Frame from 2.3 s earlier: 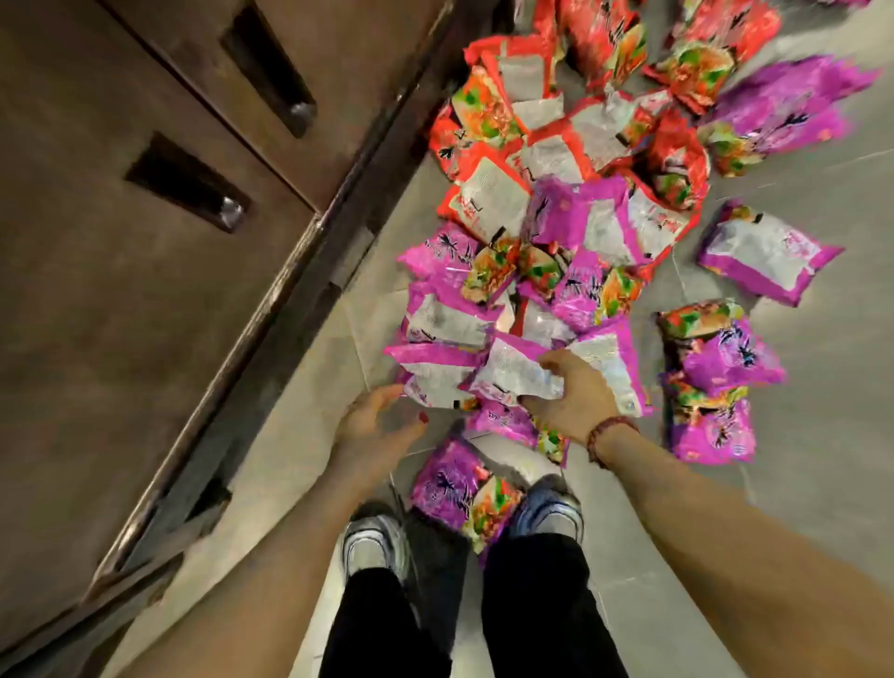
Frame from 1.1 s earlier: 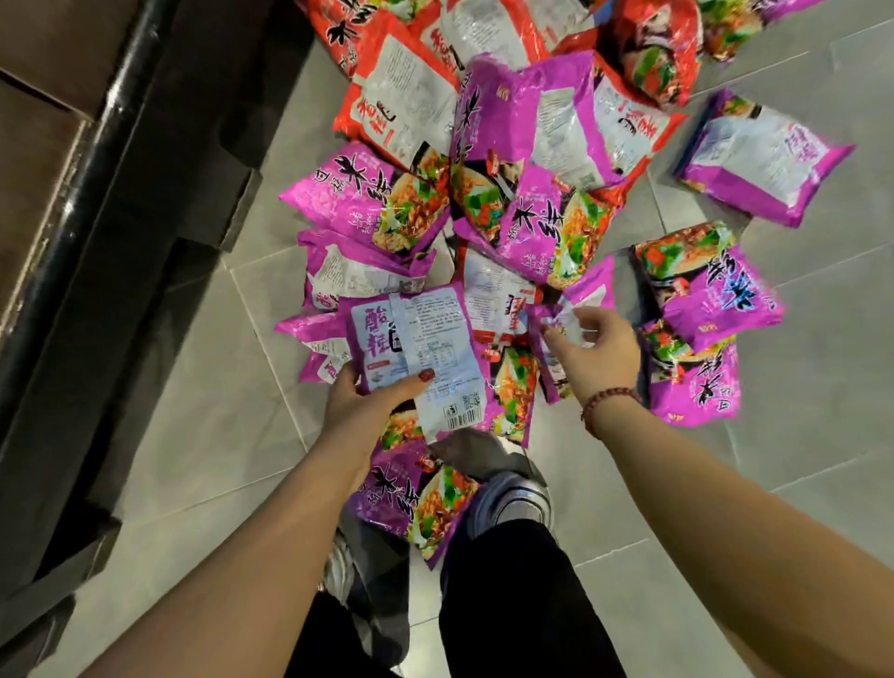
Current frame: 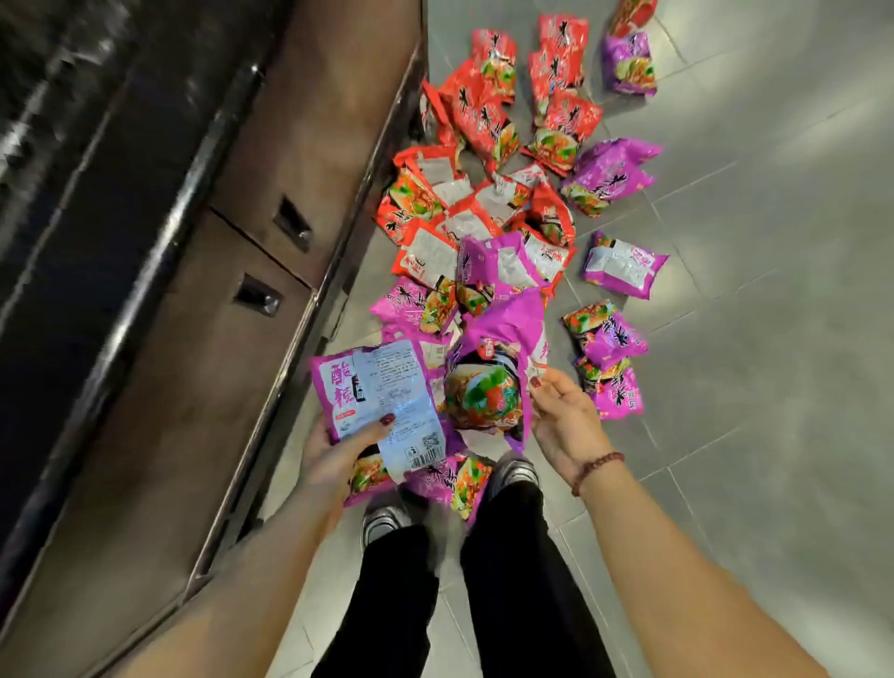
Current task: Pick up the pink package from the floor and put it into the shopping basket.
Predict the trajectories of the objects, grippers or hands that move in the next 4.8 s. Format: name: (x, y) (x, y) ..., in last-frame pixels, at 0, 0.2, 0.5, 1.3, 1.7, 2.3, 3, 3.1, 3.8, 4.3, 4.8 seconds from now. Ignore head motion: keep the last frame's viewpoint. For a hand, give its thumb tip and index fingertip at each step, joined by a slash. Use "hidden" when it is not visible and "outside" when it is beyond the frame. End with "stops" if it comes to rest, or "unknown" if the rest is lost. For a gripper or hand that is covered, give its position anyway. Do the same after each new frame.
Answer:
pink noodle package: (380, 410) (322, 451) outside hidden hidden hidden hidden hidden hidden hidden outside
pink noodle package: (492, 375) (475, 376) (421, 435) hidden hidden hidden hidden hidden hidden outside outside
left hand: (393, 431)/(372, 402) (325, 487)/(314, 440) unknown
right hand: (520, 394)/(525, 382) (514, 410)/(500, 368) (503, 424)/(509, 436) unknown

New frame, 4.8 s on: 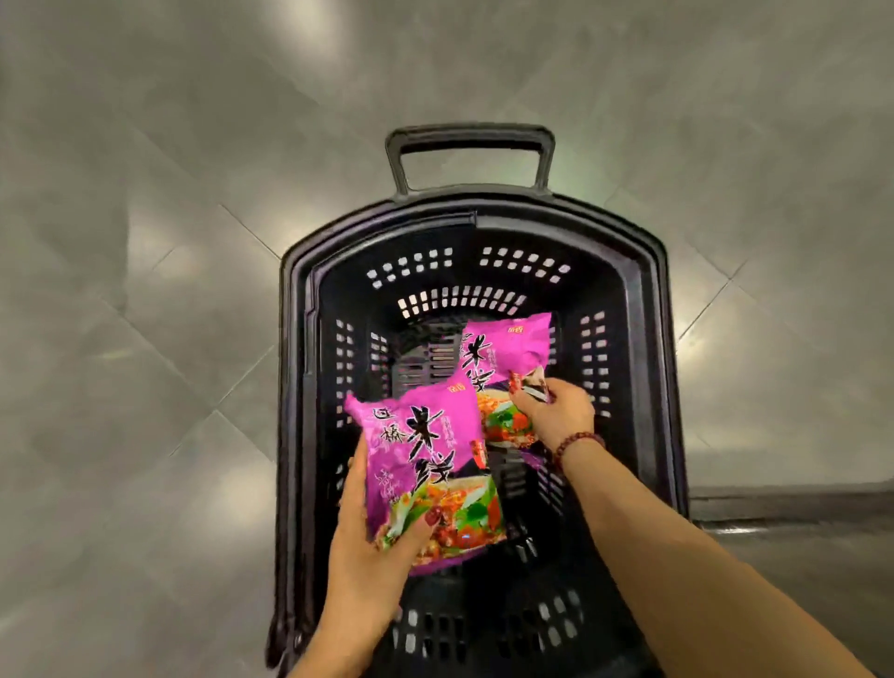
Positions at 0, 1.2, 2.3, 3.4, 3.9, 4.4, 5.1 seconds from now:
pink noodle package: (429, 472) (420, 363) (440, 371) (440, 371) hidden hidden hidden
pink noodle package: (503, 377) (492, 344) (492, 344) (492, 344) hidden hidden hidden
left hand: (431, 516)/(381, 437) (330, 377)/(299, 322) (336, 391)/(324, 321) unknown
right hand: (517, 394)/(530, 405) (427, 383)/(440, 371) (448, 393)/(458, 349) unknown

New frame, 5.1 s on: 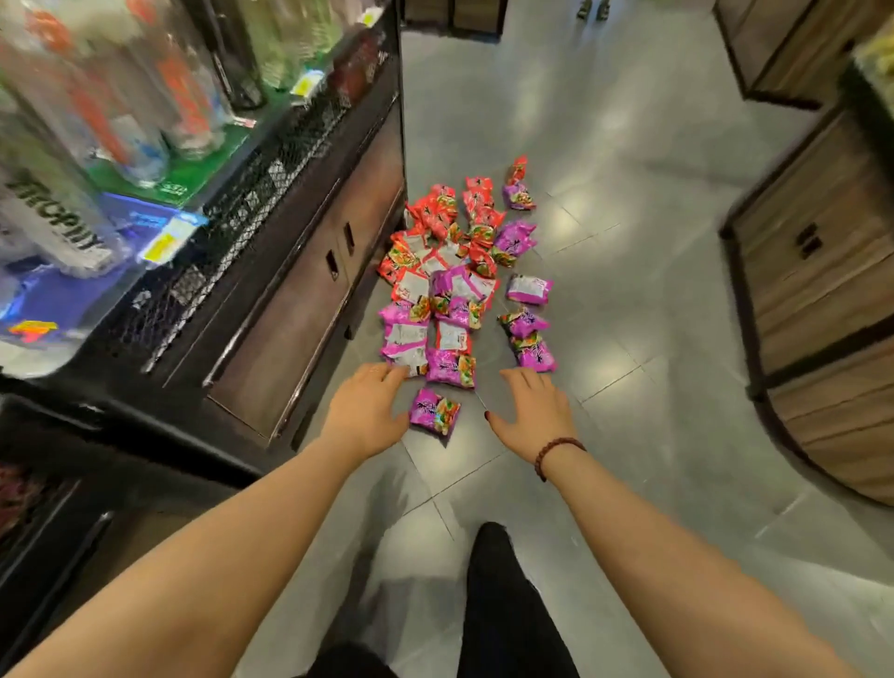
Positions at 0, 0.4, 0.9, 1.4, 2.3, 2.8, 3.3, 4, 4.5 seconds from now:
pink noodle package: (434, 412) (434, 412) (434, 412) (434, 412) (431, 409) (398, 392) (345, 410) outside outside
pink noodle package: (451, 368) (451, 368) (451, 368) (451, 368) (446, 375) (419, 358) (356, 345) (141, 674) outside
left hand: (412, 411)/(406, 365) (425, 331)/(404, 300) (391, 305)/(363, 292) (420, 362)/(398, 373) (438, 409)/(428, 420) (407, 395)/(395, 401) (357, 417)/(339, 429) outside outside
right hand: (488, 408)/(502, 370) (489, 316)/(494, 290) (459, 270)/(457, 255) (449, 313)/(444, 303) (449, 381)/(449, 372) (427, 367)/(421, 361) (374, 351)/(371, 346) (171, 653)/(167, 658) outside

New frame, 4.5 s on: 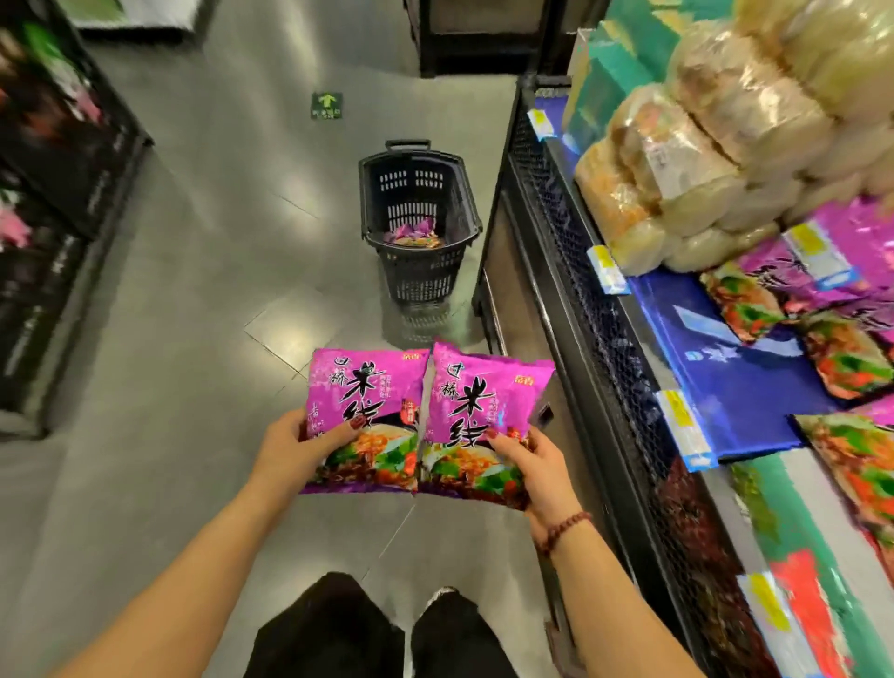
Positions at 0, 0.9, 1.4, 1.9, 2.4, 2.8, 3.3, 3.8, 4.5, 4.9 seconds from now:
pink noodle package: (365, 421) (372, 182) (379, 130) (384, 152) (406, 229) (407, 262) (407, 263) (418, 249) stops
pink noodle package: (481, 425) (440, 183) (435, 136) (431, 148) (436, 222) (438, 257) (438, 259) (440, 262) (440, 262) hidden
left hand: (365, 429)/(347, 417) (370, 173)/(362, 176) (379, 122)/(371, 122) (381, 147)/(377, 144) (403, 226)/(401, 221) (402, 257)/(400, 259) (403, 261)/(395, 262) (406, 197)/(409, 189) (436, 169)/(458, 169) (451, 267)/(485, 270)
right hand: (484, 439)/(492, 428) (444, 177)/(446, 187) (438, 128)/(442, 140) (433, 144)/(436, 146) (436, 221)/(441, 218) (437, 253)/(440, 258) (438, 254)/(445, 257) (430, 202)/(436, 196) (456, 197)/(484, 200) (445, 310)/(475, 330)

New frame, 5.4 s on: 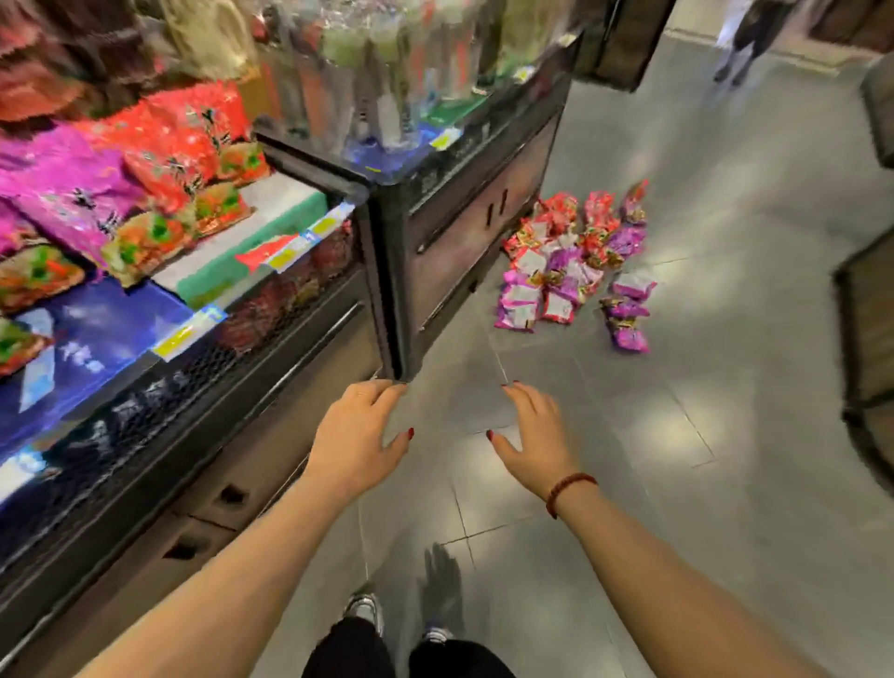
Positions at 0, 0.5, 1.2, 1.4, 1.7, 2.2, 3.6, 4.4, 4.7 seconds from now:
pink noodle package: (517, 316) (517, 316) (517, 316) (517, 316) (517, 316) (517, 316) (507, 309) (500, 241) (519, 219)
pink noodle package: (521, 295) (521, 295) (521, 295) (521, 295) (521, 295) (521, 295) (510, 288) (506, 208) (520, 195)
left hand: (408, 434)/(400, 391) (506, 288)/(506, 258) (560, 185)/(549, 178) (565, 164)/(549, 166) (540, 160)/(532, 150) (528, 167)/(513, 162) (513, 302)/(501, 313) (511, 232)/(492, 246) (530, 198)/(506, 232)
right hand: (488, 428)/(503, 385) (583, 288)/(603, 262) (608, 194)/(616, 181) (609, 174)/(613, 164) (588, 160)/(589, 151) (567, 159)/(563, 162) (521, 301)/(524, 295) (525, 227)/(510, 221) (518, 201)/(513, 194)

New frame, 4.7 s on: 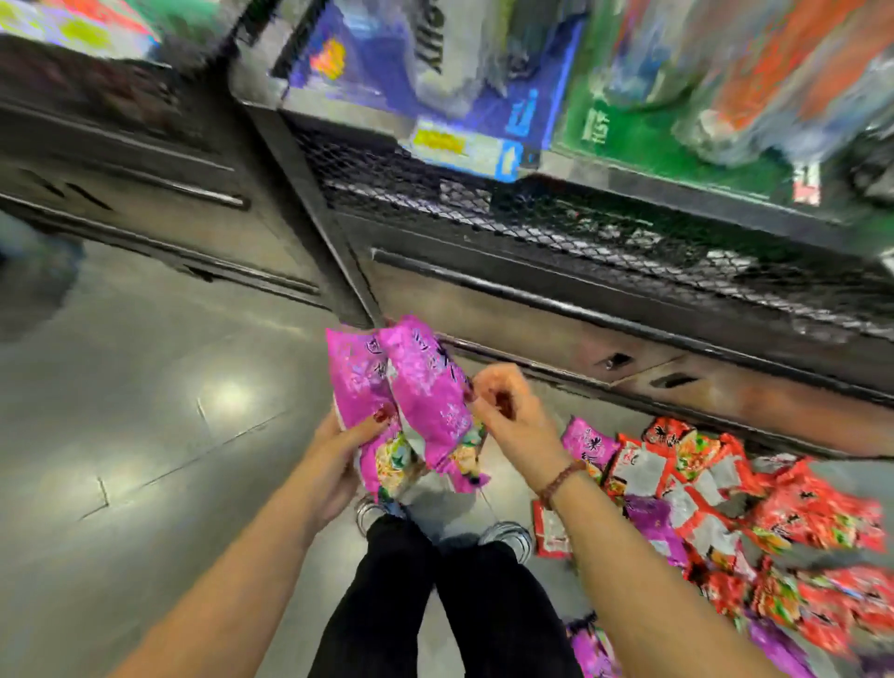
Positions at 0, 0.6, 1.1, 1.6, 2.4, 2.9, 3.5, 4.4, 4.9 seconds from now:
pink noodle package: (370, 412) outside outside outside outside outside outside outside outside
pink noodle package: (433, 403) outside outside outside outside outside outside outside outside
left hand: (403, 426)/(392, 398) outside outside outside outside outside outside outside outside
right hand: (472, 408)/(471, 390) (17, 410)/(10, 314) outside outside outside outside outside outside outside

